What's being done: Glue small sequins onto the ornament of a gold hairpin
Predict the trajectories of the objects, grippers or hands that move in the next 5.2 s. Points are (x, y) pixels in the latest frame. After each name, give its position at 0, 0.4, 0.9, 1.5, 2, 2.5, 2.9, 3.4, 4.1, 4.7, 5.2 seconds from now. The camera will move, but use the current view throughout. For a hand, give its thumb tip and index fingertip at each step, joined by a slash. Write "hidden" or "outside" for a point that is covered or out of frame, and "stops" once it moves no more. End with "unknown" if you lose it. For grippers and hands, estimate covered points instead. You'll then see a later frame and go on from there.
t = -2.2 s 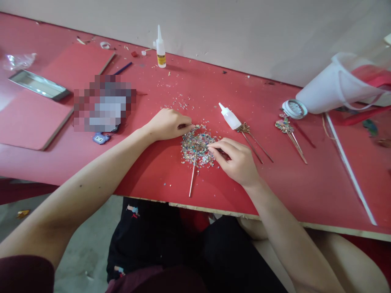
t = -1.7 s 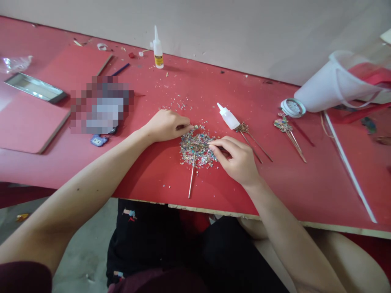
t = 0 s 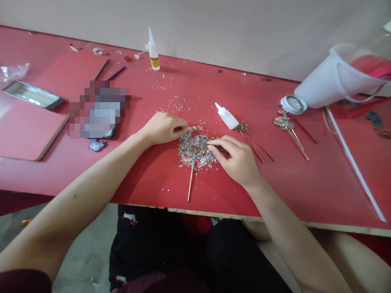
thin dark tweezers: (210, 143) (212, 144) (216, 146) (219, 147) (222, 151) (222, 151) (222, 151) (220, 150) (220, 149) (221, 145) (222, 145)
right hand: (212, 148)/(208, 147) (214, 148)/(211, 149) (219, 150)/(217, 151) (222, 151)/(220, 152) (226, 155)/(224, 157) (225, 155)/(223, 157) (226, 154)/(223, 156) (225, 153)/(223, 155) (224, 152)/(221, 153) (225, 148)/(222, 148) (226, 147)/(223, 147)

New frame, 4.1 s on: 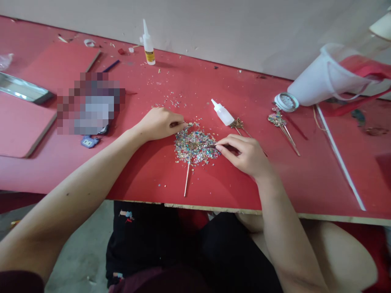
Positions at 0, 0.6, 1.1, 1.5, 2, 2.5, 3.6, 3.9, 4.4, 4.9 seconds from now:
thin dark tweezers: (216, 145) (217, 140) (218, 140) (217, 141) (217, 140) (205, 146) (213, 136) (219, 129) (214, 138) (211, 140)
left hand: (186, 125)/(176, 130) (186, 126)/(175, 130) (186, 126)/(174, 130) (186, 126)/(173, 131) (186, 125)/(174, 130) (186, 125)/(174, 131) (190, 142)/(190, 138) (189, 149)/(192, 142) stops
right hand: (220, 148)/(217, 149) (221, 144)/(218, 144) (222, 143)/(219, 143) (221, 143)/(218, 144) (221, 143)/(218, 144) (208, 150)/(204, 150) (215, 139)/(213, 140) (222, 131)/(220, 133) (215, 140)/(212, 140) (213, 142)/(210, 142)

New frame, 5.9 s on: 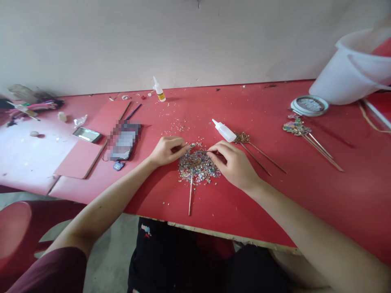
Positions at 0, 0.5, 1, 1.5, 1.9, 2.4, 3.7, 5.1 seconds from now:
left hand: (189, 148)/(181, 155) (191, 167)/(195, 162) (190, 167)/(194, 162) (190, 169)/(194, 161) (185, 164)/(189, 158) (186, 162)/(189, 156) (191, 167)/(192, 162) (188, 163)/(193, 158)
right hand: (209, 154)/(208, 156) (213, 154)/(211, 156) (210, 158)/(209, 159) (216, 155)/(214, 155) (213, 159)/(211, 155) (218, 155)/(216, 152) (208, 160)/(208, 159) (197, 162)/(203, 166)

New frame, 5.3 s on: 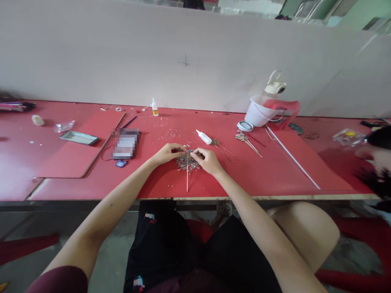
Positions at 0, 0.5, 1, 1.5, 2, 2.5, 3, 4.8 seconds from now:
gold single-prong hairpin: (188, 171) (188, 170) (191, 169) (194, 169) (196, 168) (197, 168) (198, 171) hidden

